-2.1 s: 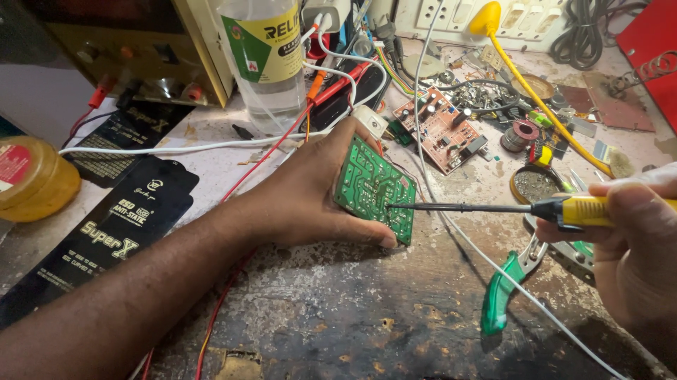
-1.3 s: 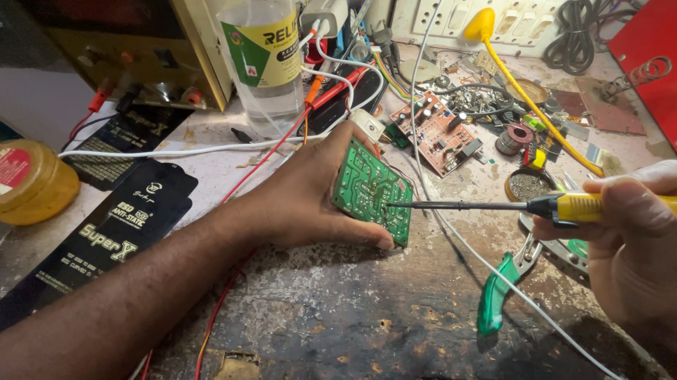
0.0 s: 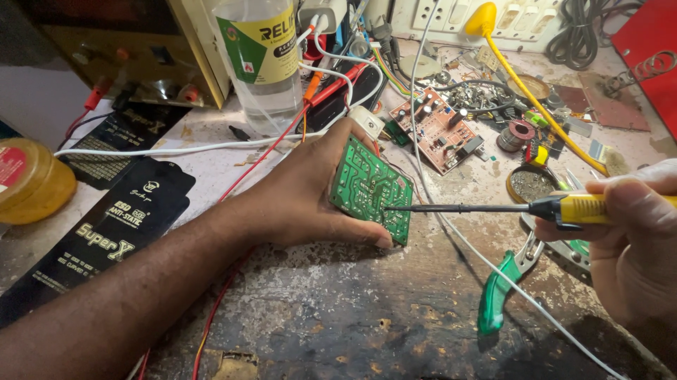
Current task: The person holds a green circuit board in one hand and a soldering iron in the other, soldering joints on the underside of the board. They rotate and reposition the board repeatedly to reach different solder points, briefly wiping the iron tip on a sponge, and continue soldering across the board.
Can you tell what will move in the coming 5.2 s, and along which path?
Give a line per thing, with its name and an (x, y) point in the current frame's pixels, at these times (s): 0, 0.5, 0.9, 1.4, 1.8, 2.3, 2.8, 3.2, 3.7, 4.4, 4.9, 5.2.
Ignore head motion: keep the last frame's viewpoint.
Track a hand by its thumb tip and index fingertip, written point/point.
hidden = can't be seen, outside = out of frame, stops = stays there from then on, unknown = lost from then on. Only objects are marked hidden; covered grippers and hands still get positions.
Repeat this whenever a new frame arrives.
green circuit board: (372, 192) (372, 193) (372, 193) (373, 191) (372, 189) (371, 195) (369, 198) (370, 201) (369, 200) (368, 207) stops
yellow soldering iron: (573, 209) (573, 210) (572, 213) (571, 216) (571, 218) (569, 215) (568, 216) (566, 218) (568, 218) (566, 219) (563, 219) (559, 219)
left hand: (384, 247)/(369, 152) (385, 248)/(370, 151) (384, 247)/(368, 154) (383, 247)/(369, 154) (386, 248)/(373, 140) (378, 238)/(384, 134) (368, 231)/(370, 151) (342, 234)/(359, 151) (333, 233)/(368, 154) (342, 242)/(355, 171) (353, 242)/(355, 170) (344, 234)/(353, 166)
right hand: (633, 191)/(613, 216) (631, 193)/(614, 210) (629, 194)/(612, 211) (627, 217)/(612, 206) (625, 207)/(610, 217) (620, 200)/(608, 213) (621, 200)/(601, 212) (617, 202)/(592, 214) (621, 202)/(589, 206) (624, 203)/(599, 215) (619, 201)/(588, 211) (615, 205)/(588, 212)

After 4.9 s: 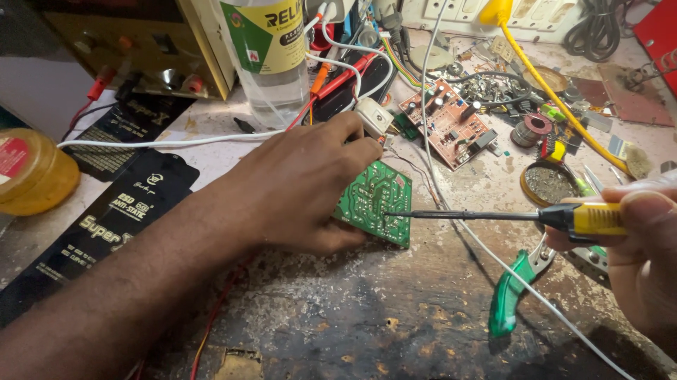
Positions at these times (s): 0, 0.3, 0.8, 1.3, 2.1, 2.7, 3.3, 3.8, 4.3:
yellow soldering iron: (582, 218) (578, 218) (583, 220) (590, 210) (583, 215) (588, 223) (586, 221) (581, 236) hidden
left hand: (361, 239)/(364, 165) (351, 231)/(362, 161) (349, 230)/(372, 158) (353, 234)/(372, 154) (362, 232)/(373, 163) (356, 230)/(374, 157) (352, 229)/(375, 153) (352, 228)/(377, 154) (368, 240)/(383, 164)
right hand: (644, 200)/(609, 210) (640, 204)/(610, 211) (641, 202)/(615, 215) (655, 195)/(629, 201) (643, 198)/(609, 203) (656, 203)/(626, 207) (647, 206)/(618, 209) (640, 231)/(624, 235) unknown

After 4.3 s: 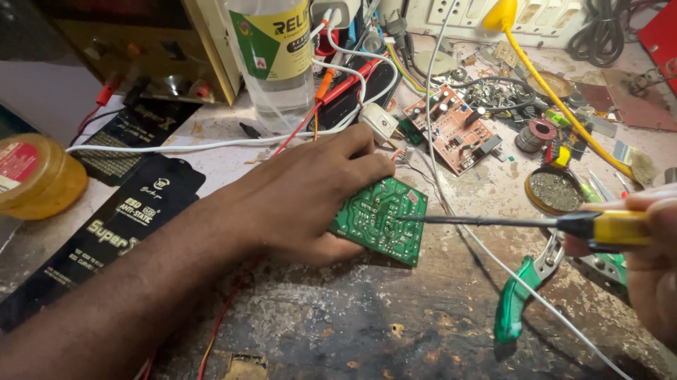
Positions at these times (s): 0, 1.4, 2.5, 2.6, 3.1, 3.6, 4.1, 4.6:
yellow soldering iron: hidden (603, 230) (597, 242) (595, 248) (591, 254) (591, 220) (595, 225) (591, 227)

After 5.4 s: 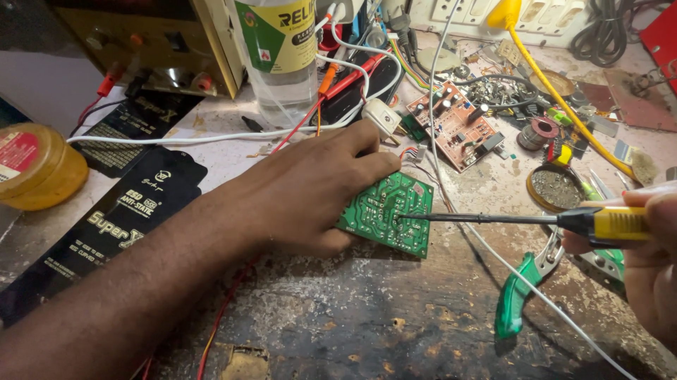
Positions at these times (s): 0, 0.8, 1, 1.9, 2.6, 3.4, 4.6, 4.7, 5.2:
green circuit board: (389, 212) (389, 213) (391, 217) (389, 217) (391, 218) (395, 193) stops
yellow soldering iron: (600, 223) (597, 219) (597, 223) (603, 235) (603, 243) (605, 214) (601, 214) (600, 215) (599, 207)
left hand: (351, 230)/(393, 163) (366, 234)/(396, 160) (370, 237)/(394, 166) (379, 249)/(394, 174) (376, 247)/(394, 173) (393, 226)/(400, 139) (388, 228)/(403, 144) (386, 228)/(402, 144) (381, 219)/(397, 142)
right hand: (663, 205)/(639, 214) (655, 204)/(632, 213) (652, 206)/(626, 212) (649, 228)/(626, 225) (644, 223)/(617, 227) (666, 193)/(644, 208) stops

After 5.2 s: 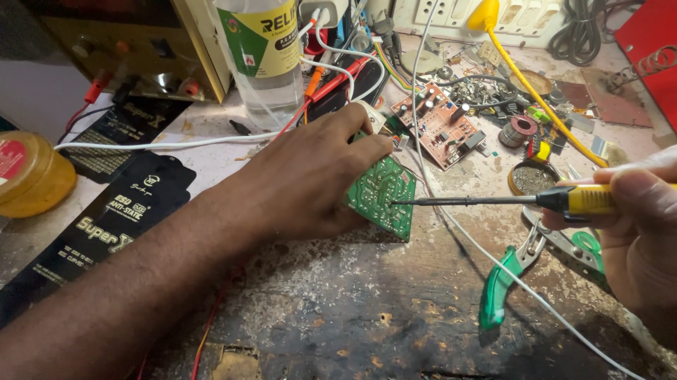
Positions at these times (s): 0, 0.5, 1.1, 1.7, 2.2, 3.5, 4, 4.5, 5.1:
yellow soldering iron: (579, 199) (577, 198) (572, 201) (572, 201) (574, 197) (573, 195) (577, 191) (570, 192) (595, 162)
left hand: (371, 216)/(384, 141) (352, 207)/(381, 138) (369, 221)/(372, 149) (370, 225)/(367, 154) (369, 227)/(367, 155) (367, 225)/(370, 153) (367, 223)/(364, 156) (359, 229)/(362, 159) (361, 226)/(377, 145)
right hand: (639, 183)/(621, 201) (641, 181)/(623, 198) (624, 177)/(605, 197) (629, 183)/(607, 203) (630, 176)/(604, 198) (625, 175)/(602, 192) (631, 170)/(606, 191) (632, 173)/(602, 194) (647, 146)/(607, 172)

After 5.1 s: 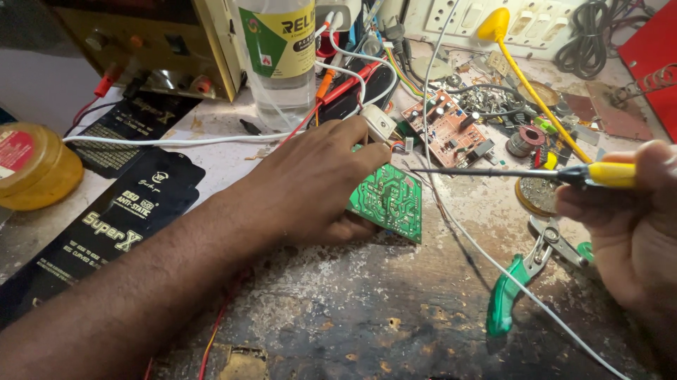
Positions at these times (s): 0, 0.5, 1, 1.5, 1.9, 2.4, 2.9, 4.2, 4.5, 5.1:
green circuit board: (388, 201) (388, 182) (434, 222) (463, 211) (466, 212) (472, 212) (468, 213) (498, 206) (494, 197) (485, 196)
yellow soldering iron: (598, 175) (641, 176) (567, 182) (550, 185) (561, 183) (559, 185) (556, 187) (567, 190) (562, 209) (594, 216)
left hand: (368, 230)/(387, 150) (382, 215)/(400, 109) (420, 260)/(445, 120) (453, 261)/(441, 120) (453, 258)/(467, 190) (439, 239)/(470, 214) (443, 276)/(463, 229) (477, 240)/(479, 197) (482, 234)/(459, 171) (475, 206)/(452, 124)
right hand: (649, 162)/(609, 186) outside/(648, 189) (493, 299)/(538, 211) (474, 301)/(530, 204) (479, 294)/(545, 202) (480, 291)/(543, 196) (477, 292)/(539, 199) (502, 309)/(554, 199) (484, 264)/(556, 219) (485, 305)/(575, 215)

